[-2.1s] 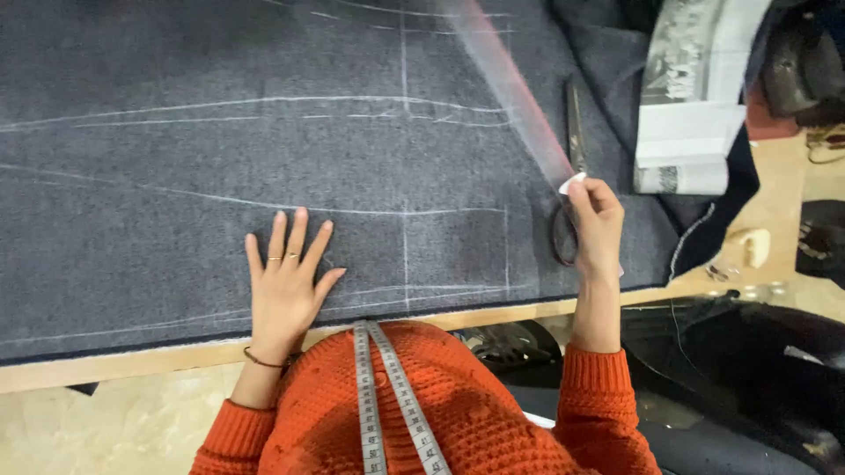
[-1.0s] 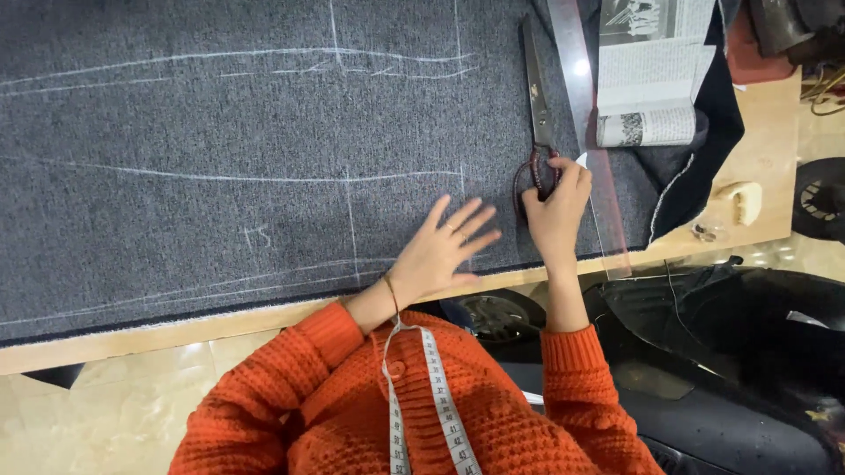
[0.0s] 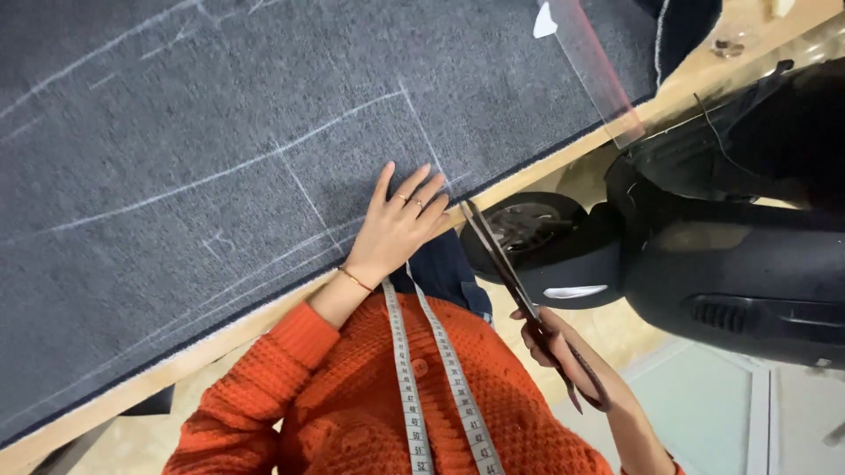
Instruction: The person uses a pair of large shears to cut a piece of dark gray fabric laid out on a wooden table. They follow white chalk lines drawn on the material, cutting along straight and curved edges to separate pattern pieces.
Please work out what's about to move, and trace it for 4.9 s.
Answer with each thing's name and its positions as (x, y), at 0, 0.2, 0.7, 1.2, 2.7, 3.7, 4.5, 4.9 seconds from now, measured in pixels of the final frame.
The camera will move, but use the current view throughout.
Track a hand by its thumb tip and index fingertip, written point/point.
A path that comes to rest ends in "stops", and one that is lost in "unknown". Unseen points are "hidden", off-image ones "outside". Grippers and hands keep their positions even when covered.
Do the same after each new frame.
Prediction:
large shears with dark red handles: (526, 303) (538, 311) (508, 269) (508, 270) (500, 260) (481, 234) (470, 202) (465, 197)
right hand: (552, 328)/(506, 321) (568, 334)/(518, 325) (524, 291)/(490, 284) (521, 292)/(490, 279) (505, 279)/(486, 271) (487, 250)/(472, 258) (475, 219)/(468, 242) (466, 213)/(464, 239)

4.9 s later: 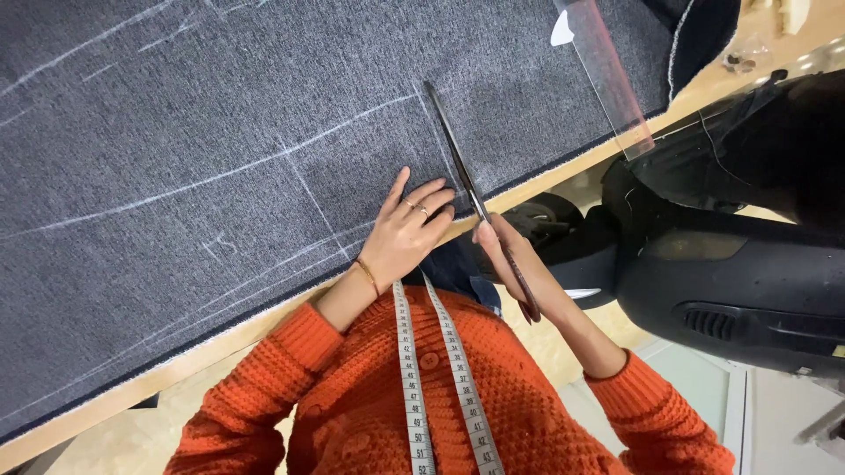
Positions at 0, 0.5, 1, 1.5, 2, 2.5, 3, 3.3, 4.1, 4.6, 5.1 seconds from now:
large shears with dark red handles: (478, 205) (476, 199) (473, 194) (540, 195) (566, 160) (557, 169) (546, 172) (548, 177) (553, 183) (551, 174) (547, 178)
left hand: (453, 214)/(449, 212) (452, 213)/(449, 212) (452, 213)/(449, 212) (455, 225)/(454, 218) (464, 233)/(463, 221) (459, 211)/(467, 214) (459, 213)/(476, 217) (461, 211)/(469, 213) (460, 209)/(467, 210) (460, 210)/(468, 210) (458, 209)/(463, 204)
right hand: (479, 222)/(474, 246) (475, 213)/(473, 241) (472, 208)/(469, 238) (550, 195)/(557, 231) (606, 158)/(568, 145) (579, 182)/(540, 160) (583, 183)/(542, 149) (568, 193)/(534, 176) (563, 205)/(531, 195) (573, 190)/(545, 182) (553, 186)/(565, 192)

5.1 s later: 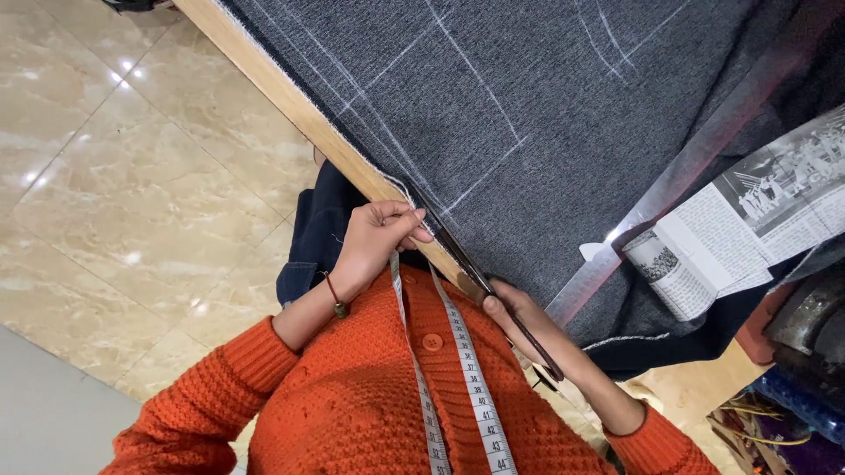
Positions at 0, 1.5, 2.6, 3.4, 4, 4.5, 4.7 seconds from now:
large shears with dark red handles: (481, 282) (489, 281) (478, 275) (460, 258) (449, 235) (444, 225) (430, 205)
right hand: (480, 289)/(470, 306) (511, 304)/(469, 281) (481, 289)/(468, 288) (468, 265)/(465, 261) (456, 247)/(448, 264) (454, 237)/(449, 250) (439, 220)/(440, 245)

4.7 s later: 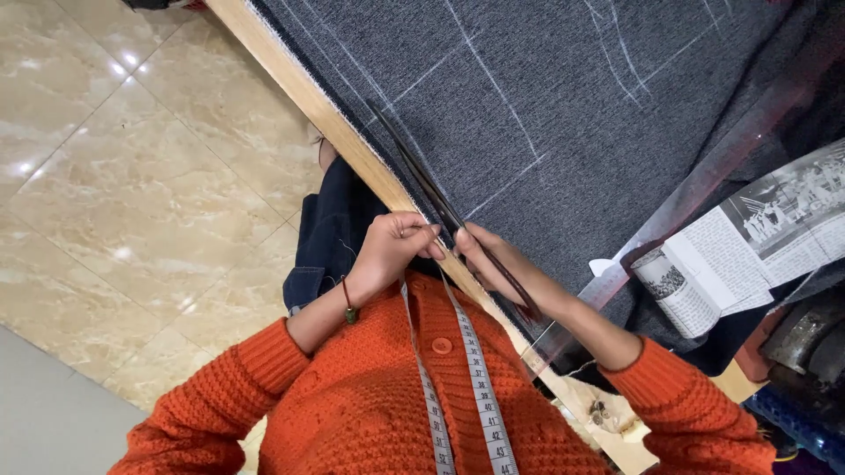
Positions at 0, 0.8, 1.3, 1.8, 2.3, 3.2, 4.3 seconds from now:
large shears with dark red handles: (448, 215) (430, 184) (427, 175) (412, 149) (395, 125) (371, 98) (366, 92)
left hand: (439, 229)/(444, 238) (441, 231)/(443, 240) (441, 231)/(445, 241) (442, 233)/(449, 240) (445, 234)/(448, 242) (442, 233)/(445, 244) (302, 46)/(310, 49)
right hand: (458, 230)/(455, 254) (445, 196)/(446, 233) (442, 188)/(445, 225) (425, 165)/(433, 205) (409, 139)/(419, 181) (376, 104)/(398, 154) (375, 95)/(391, 145)

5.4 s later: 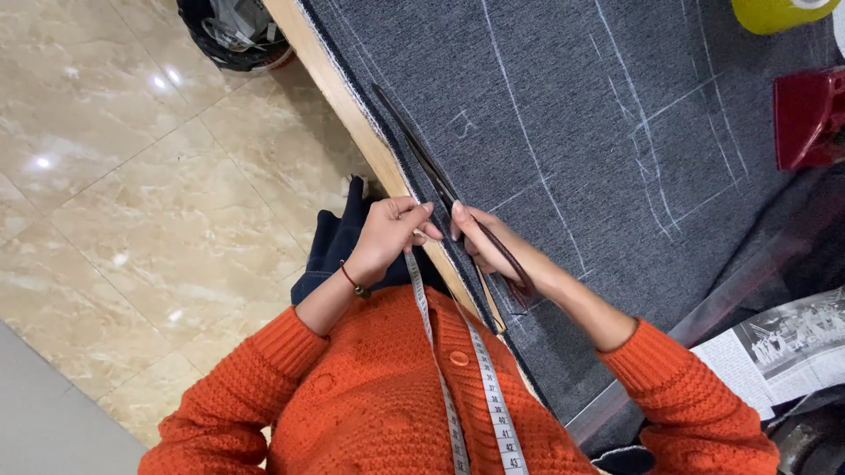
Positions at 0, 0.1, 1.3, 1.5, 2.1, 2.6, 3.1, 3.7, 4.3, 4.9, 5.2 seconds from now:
large shears with dark red handles: (446, 194) (446, 195) (436, 177) (433, 174) (415, 149) (398, 121) (403, 132) (387, 106) (377, 92) (354, 53) (352, 54)
left hand: (432, 207)/(435, 221) (432, 208)/(435, 222) (433, 208)/(434, 223) (433, 208)/(434, 223) (432, 211)/(431, 227) (431, 213)/(430, 229) (320, 61)/(306, 49) (350, 74)/(358, 85) (356, 91)/(365, 98) stops
right hand: (456, 202)/(455, 237) (453, 203)/(454, 238) (443, 184)/(447, 223) (441, 181)/(446, 219) (420, 155)/(429, 197) (403, 129)/(410, 176) (408, 136)/(418, 178) (389, 108)/(401, 156) (379, 90)/(389, 140) (352, 51)/(370, 110) (349, 57)/(368, 113)

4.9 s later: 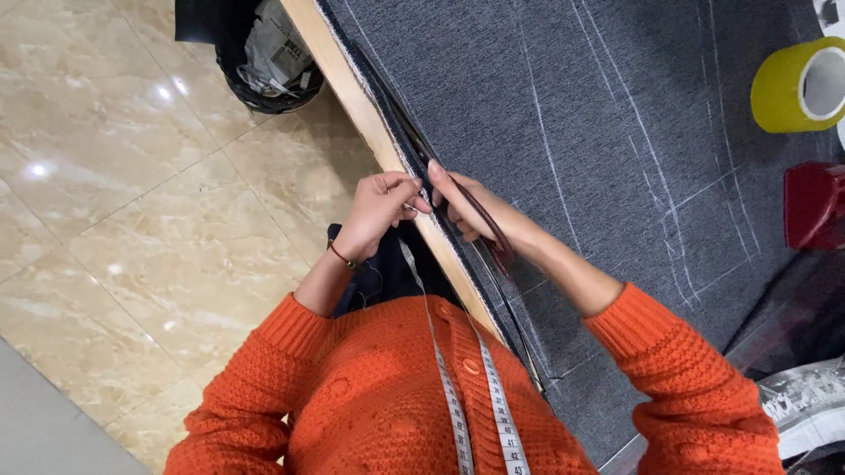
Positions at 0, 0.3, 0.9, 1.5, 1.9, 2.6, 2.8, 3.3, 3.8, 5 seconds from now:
large shears with dark red handles: (429, 158) (426, 157) (411, 126) (392, 99) (379, 81) (359, 47) (352, 39) (343, 28) (339, 24) (337, 17)
left hand: (420, 183)/(425, 185) (421, 182)/(427, 186) (420, 186)/(423, 191) (420, 185)/(422, 191) (419, 186)/(422, 197) (419, 185)/(419, 203) stops
right hand: (432, 162)/(436, 202) (426, 163)/(433, 204) (411, 132)/(422, 178) (394, 99)/(406, 150) (375, 78)/(394, 133) (350, 42)/(379, 108) (342, 32)/(374, 99) (323, 6)/(359, 80) outside/(355, 66) outside/(356, 54)

